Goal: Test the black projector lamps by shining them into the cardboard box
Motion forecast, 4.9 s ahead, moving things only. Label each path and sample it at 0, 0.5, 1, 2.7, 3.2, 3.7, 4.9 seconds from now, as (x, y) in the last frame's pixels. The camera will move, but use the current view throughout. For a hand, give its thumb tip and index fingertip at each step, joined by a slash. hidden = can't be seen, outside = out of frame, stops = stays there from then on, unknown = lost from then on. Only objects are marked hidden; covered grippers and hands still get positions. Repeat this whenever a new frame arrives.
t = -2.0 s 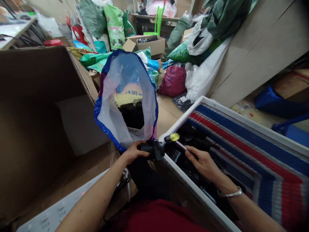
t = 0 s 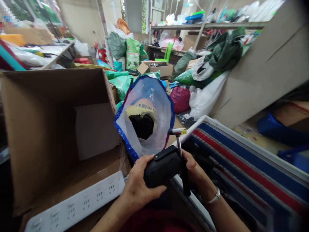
black projector lamp: (163, 166) (256, 158) (211, 157) hidden hidden hidden hidden
small mallet with yellow tip: (180, 150) (308, 146) (243, 163) hidden hidden hidden hidden
black projector lamp: hidden hidden hidden (147, 121) (143, 120) (131, 120) (124, 211)
left hand: (163, 188)/(156, 158) (160, 226)/(166, 203) (186, 185)/(180, 163) unknown
right hand: (185, 163)/(169, 156) outside/(285, 147) (214, 159)/(218, 164) (145, 122)/(147, 123) unknown

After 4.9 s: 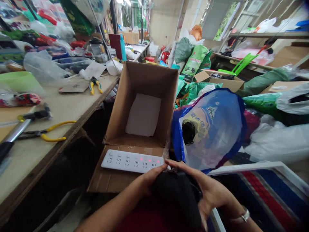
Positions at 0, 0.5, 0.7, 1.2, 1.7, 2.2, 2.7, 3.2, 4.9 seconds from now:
black projector lamp: (175, 190) (173, 176) (171, 180) (184, 175) (163, 156) (149, 142) (134, 139) (134, 140) (143, 147)
left hand: (169, 162)/(178, 179) (170, 174)/(169, 164) (172, 182)/(175, 174) (167, 179)/(171, 168) (154, 163)/(145, 158) (141, 152)/(132, 147) (125, 152)/(119, 146) (127, 152)/(119, 145) (135, 160)/(136, 157)
right hand: outside/(173, 162) (171, 195)/(171, 159) (169, 202)/(169, 164) (187, 193)/(183, 155) (204, 159)/(196, 153) (176, 173)/(177, 173) (154, 160)/(158, 162) (152, 167)/(153, 168) (159, 160)/(159, 153)

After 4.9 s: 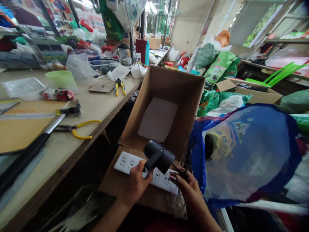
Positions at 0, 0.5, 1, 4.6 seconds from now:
black projector lamp: (159, 157) (178, 174) (175, 180) hidden
left hand: (150, 170)/(151, 166) (168, 194)/(172, 183) (164, 195)/(170, 185) (187, 181)/(182, 169)
right hand: (177, 176)/(176, 167) (193, 184)/(185, 181) (191, 188)/(178, 177) (280, 126)/(266, 131)

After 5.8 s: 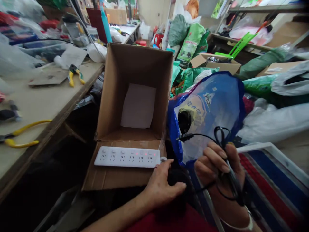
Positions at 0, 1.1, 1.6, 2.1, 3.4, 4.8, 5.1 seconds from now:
black projector lamp: (177, 184) (193, 197) (191, 183) (139, 156) (130, 132) (136, 134) (149, 143)
left hand: (184, 188)/(174, 161) (189, 196)/(184, 190) (192, 188)/(187, 176) unknown
right hand: (228, 144)/(224, 159) (201, 164)/(200, 168) (193, 166)/(190, 153) (189, 146)/(187, 143) (148, 159)/(149, 160) (153, 149)/(154, 149) (162, 145)/(156, 142)

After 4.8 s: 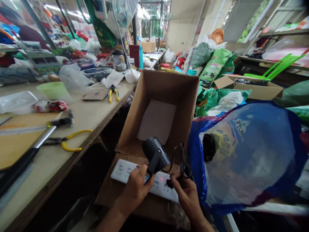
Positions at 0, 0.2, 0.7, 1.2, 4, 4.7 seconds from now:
black projector lamp: (156, 155) (169, 168) (177, 182) (181, 199) hidden hidden
black projector lamp: hidden hidden hidden hidden (226, 146) (211, 168)
left hand: (151, 176)/(151, 178) (158, 191)/(163, 193) (163, 207)/(182, 195) (167, 191)/(165, 169) unknown
right hand: (173, 177)/(173, 177) (185, 176)/(176, 169) (194, 194)/(184, 174) (198, 207)/(183, 183) (253, 142)/(248, 152) (234, 163)/(227, 172)

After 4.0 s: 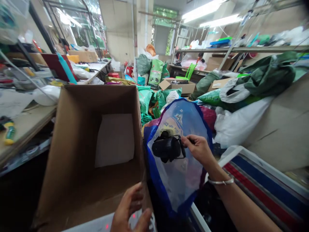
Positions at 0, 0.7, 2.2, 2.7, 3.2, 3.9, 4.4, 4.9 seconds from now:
black projector lamp: (167, 148) (148, 193) (123, 224) outside outside (54, 227) (54, 209) (60, 210)
right hand: (180, 138)/(181, 146) (162, 178)/(163, 186) (168, 166)/(168, 164) (165, 186)/(165, 183) (138, 219)/(137, 216) outside (128, 231)/outside (128, 231)/outside

